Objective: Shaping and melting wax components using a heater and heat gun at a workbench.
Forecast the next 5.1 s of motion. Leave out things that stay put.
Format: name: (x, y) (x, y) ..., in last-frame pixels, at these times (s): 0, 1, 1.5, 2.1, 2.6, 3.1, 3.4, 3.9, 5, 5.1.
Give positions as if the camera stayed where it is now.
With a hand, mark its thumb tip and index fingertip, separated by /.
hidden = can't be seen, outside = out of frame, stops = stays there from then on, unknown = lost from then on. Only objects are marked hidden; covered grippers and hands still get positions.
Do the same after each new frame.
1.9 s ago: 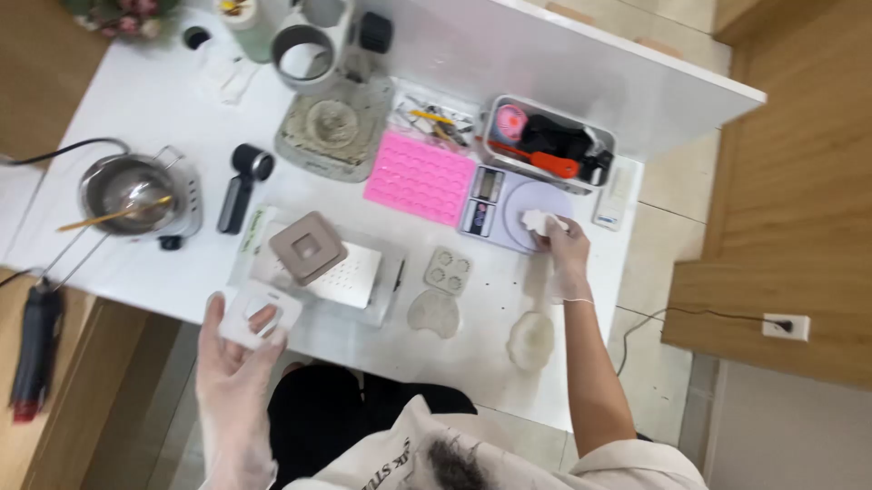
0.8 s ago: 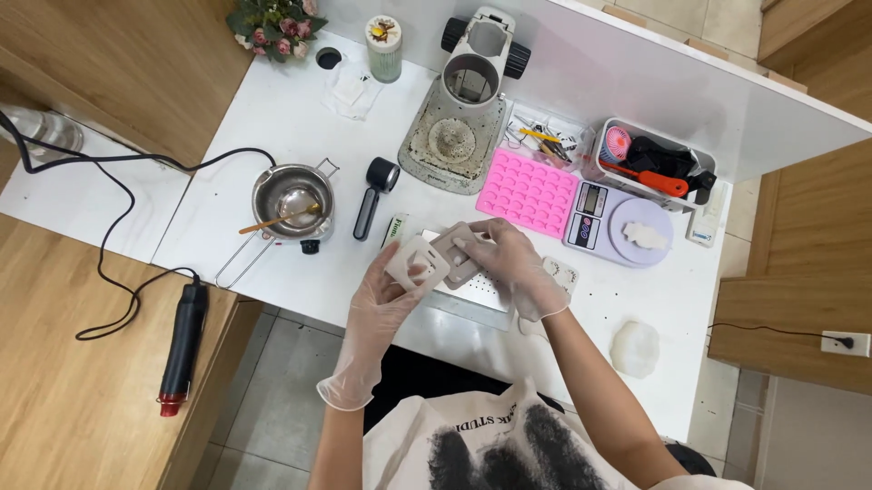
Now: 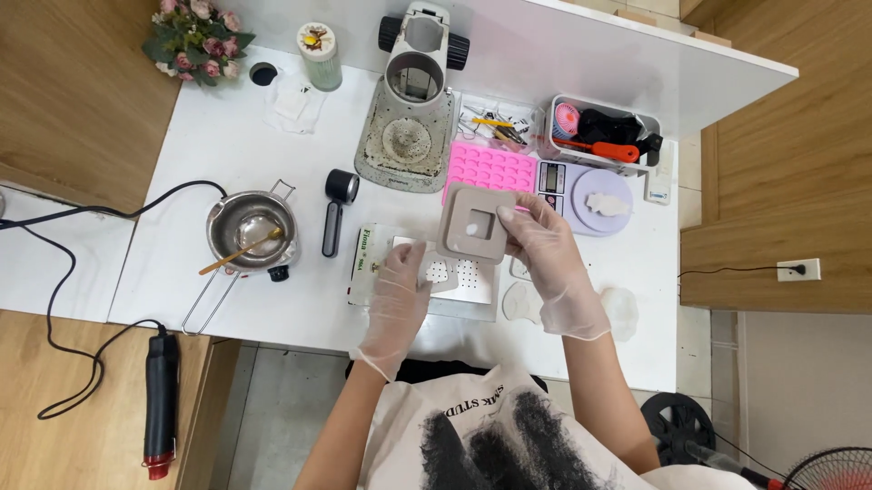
white square wax frame: (435, 271) hidden hidden hidden hidden (452, 274) stops
taupe square silicone mold: (478, 223) (233, 317) (182, 267) (195, 251) (167, 270) (153, 312) (211, 308) (184, 308) stops
left hand: (427, 283)/(419, 241) (294, 273)/(316, 265) (281, 255)/(292, 245) (283, 251)/(287, 249) (212, 278)/(237, 286) (159, 325)/(192, 316) (205, 303)/(245, 300) (179, 319)/(219, 298) (185, 327)/(217, 307) (185, 329)/(213, 310)
right hand: (504, 209)/(502, 199) (331, 289)/(309, 259) (308, 267)/(290, 238) (304, 264)/(304, 245) (297, 221)/(298, 212) (338, 223)/(340, 214) (355, 265)/(359, 256) (332, 282)/(316, 286) (345, 278)/(326, 287) (346, 279)/(327, 289)

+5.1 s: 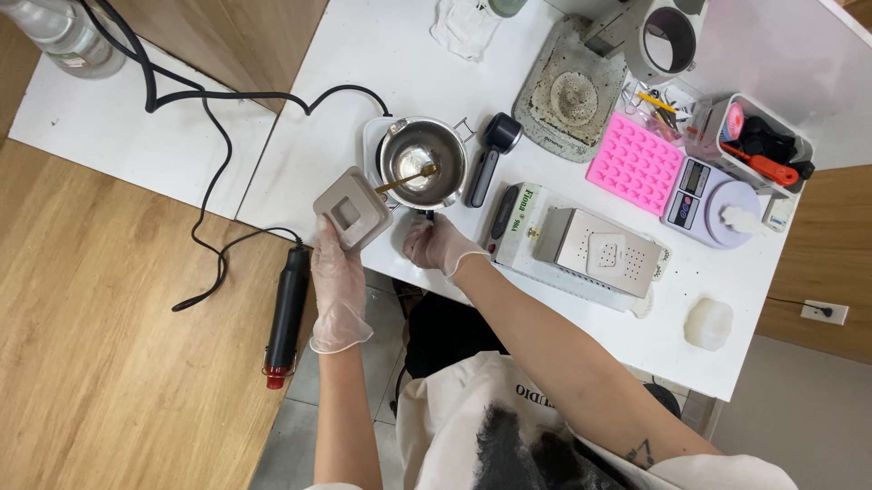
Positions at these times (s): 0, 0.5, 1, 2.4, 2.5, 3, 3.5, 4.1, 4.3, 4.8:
taupe square silicone mold: (350, 211) (351, 208) (353, 196) (291, 340) (310, 323) (368, 278) (414, 242) (413, 172) (411, 162) (413, 171)
yellow-handled carving tool: (657, 102) (657, 102) (657, 102) (657, 102) (657, 102) (647, 79) (688, 101) (527, 225) (509, 222) (499, 210)
left hand: (318, 227)/(337, 213) (317, 220)/(336, 210) (342, 228)/(344, 217) (266, 366)/(262, 318) (284, 352)/(281, 307) (364, 304)/(342, 271) (415, 252)/(397, 237) (407, 174)/(411, 167) (408, 162)/(409, 152) (409, 168)/(415, 167)
right hand: (440, 213)/(429, 220) (447, 233)/(434, 242) (483, 236)/(463, 254) (691, 115)/(679, 110) (691, 100)/(686, 93) (666, 96)/(662, 77) (688, 122)/(699, 114) (496, 212)/(512, 203) (472, 202)/(486, 196) (470, 196)/(479, 190)

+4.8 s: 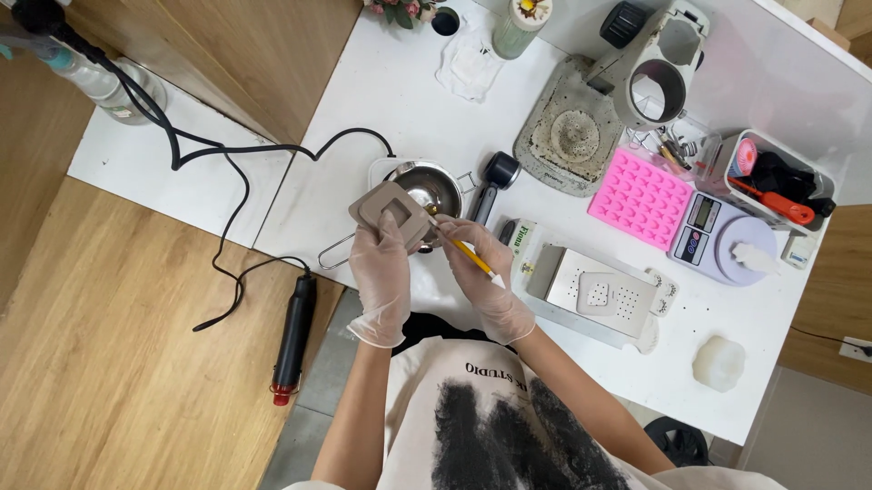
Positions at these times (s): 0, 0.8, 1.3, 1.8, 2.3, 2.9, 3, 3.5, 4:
taupe square silicone mold: (391, 215) (387, 217) (390, 214) (393, 216) (395, 219) (397, 216) (396, 218) (391, 219) (571, 215)
yellow-handled carving tool: (470, 253) (461, 259) (458, 263) (450, 256) (456, 245) (461, 252) (458, 245) (469, 246) (711, 278)
left hand: (386, 213)/(395, 210) (386, 215)/(389, 215) (389, 211)/(391, 214) (392, 212)/(399, 213) (395, 215)/(399, 217) (397, 214)/(397, 214) (397, 217)/(397, 220) (394, 217)/(390, 220) (573, 217)/(568, 200)
right hand: (443, 240)/(449, 235) (433, 244)/(442, 244) (434, 246)/(442, 243) (426, 240)/(431, 234) (430, 232)/(434, 226) (430, 233)/(438, 232) (431, 230)/(438, 227) (440, 236)/(447, 223) (675, 256)/(667, 254)

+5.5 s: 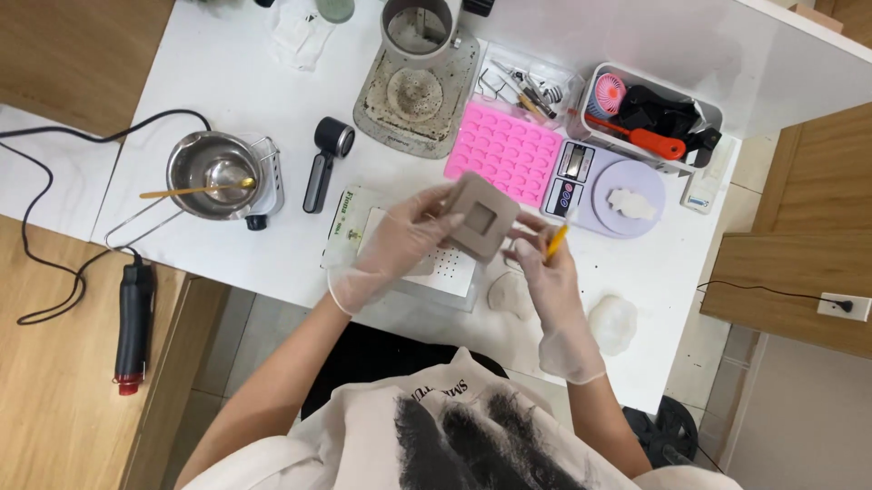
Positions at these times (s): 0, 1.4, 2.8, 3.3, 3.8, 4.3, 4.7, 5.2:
white square wax frame: hidden (294, 205) (117, 219) (168, 205) (187, 193) (201, 194) (206, 194) (214, 196)
taupe square silicone mold: (478, 216) (470, 251) (430, 246) stops
yellow-handled carving tool: (557, 240) (516, 236) (174, 163) (239, 222) (228, 233) (247, 230) (260, 229) (281, 214)
left hand: (456, 216)/(454, 190) (287, 198)/(293, 176) (107, 177)/(201, 183) (132, 174)/(201, 163) (162, 170)/(219, 162) (176, 173)/(234, 171) (176, 170)/(236, 171) (181, 164)/(245, 168)
right hand: (522, 239)/(532, 246) (481, 240)/(489, 242) (153, 209)/(159, 196) (224, 208)/(231, 215) (206, 226)/(212, 222) (220, 223)/(228, 217) (236, 225)/(243, 216) (257, 207)/(267, 210)

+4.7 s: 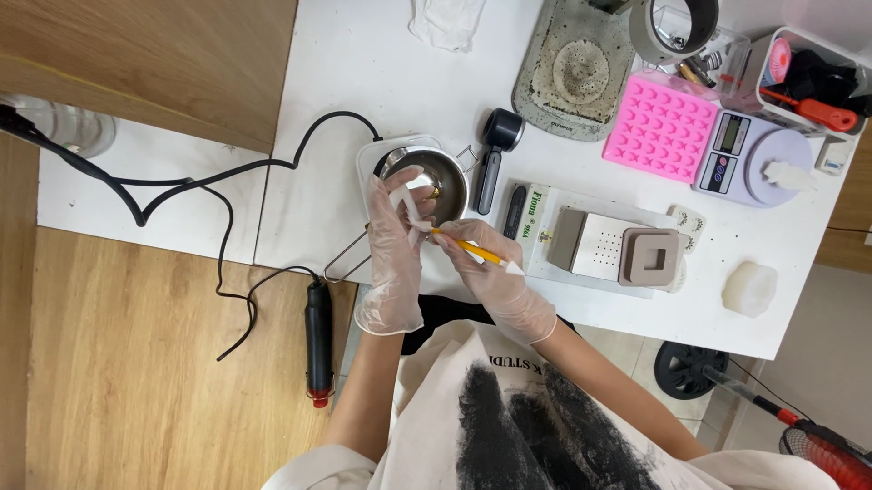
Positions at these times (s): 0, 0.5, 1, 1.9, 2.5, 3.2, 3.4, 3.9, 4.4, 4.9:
white square wax frame: (405, 210) (413, 212) (410, 214) (399, 221) (398, 222) (414, 230) (408, 230) (388, 223) (381, 230) (333, 236)
yellow-handled carving tool: (470, 246) (487, 228) (500, 236) (506, 229) (475, 270) (489, 248) (493, 259) (487, 219) (497, 200) (529, 194)
left hand: (367, 183)/(412, 174) (374, 176)/(417, 168) (365, 175)/(414, 165) (350, 198)/(403, 176) (335, 197)/(390, 168) (367, 188)/(429, 182) (363, 189)/(424, 181) (355, 189)/(391, 171) (354, 200)/(382, 180) (302, 182)/(346, 180)
right hand: (440, 242)/(446, 231) (458, 220)/(467, 222) (471, 226)/(476, 225) (482, 213)/(487, 218) (440, 252)/(455, 250) (455, 240)/(470, 241) (457, 244)/(476, 247) (463, 205)/(474, 201) (485, 187)/(488, 203) (520, 176)/(508, 195)

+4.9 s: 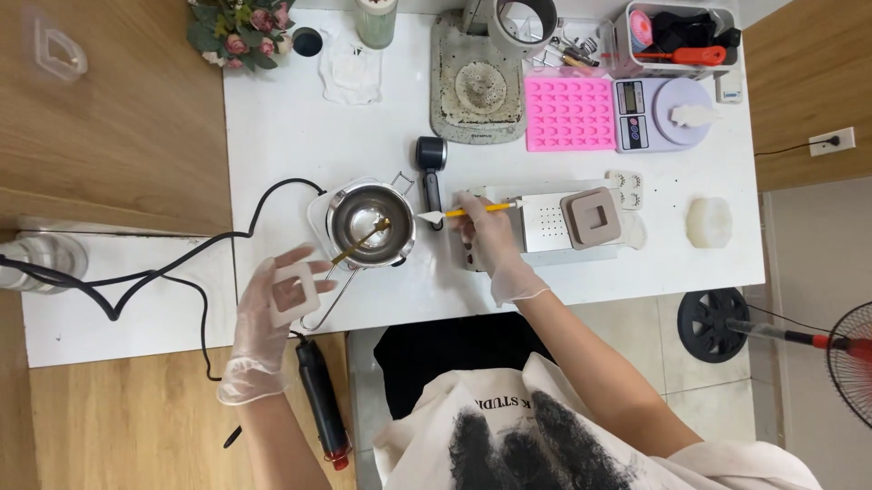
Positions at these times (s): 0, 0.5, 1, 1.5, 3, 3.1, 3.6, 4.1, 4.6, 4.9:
white square wax frame: (290, 293) (284, 309) (395, 276) (639, 234) (636, 225) (636, 225) (636, 225) (601, 236) (572, 235) (558, 230)
taupe square silicone mold: (591, 218) (591, 218) (591, 218) (591, 218) (591, 218) (591, 218) (591, 218) (576, 235) (550, 235) (539, 231)
yellow-handled carving tool: (473, 210) (421, 168) (578, 186) (631, 243) (626, 211) (611, 215) (638, 242) (630, 236) (561, 178) (587, 164)
left hand: (257, 258)/(300, 247) (272, 269)/(312, 261) (351, 241)/(383, 234) (556, 193)/(575, 197) (619, 226)/(598, 183) (623, 218)/(601, 180) (615, 159)/(603, 144) (551, 239)/(544, 214) (533, 264)/(487, 245) (537, 266)/(491, 246)
right hand: (459, 196)/(456, 217) (427, 144)/(406, 170) (598, 155)/(556, 188) (604, 279)/(628, 245) (591, 245)/(606, 205) (584, 247)/(597, 205) (620, 238)/(610, 246) (622, 219)/(591, 225) (560, 195)/(535, 209) (577, 190)/(566, 182)

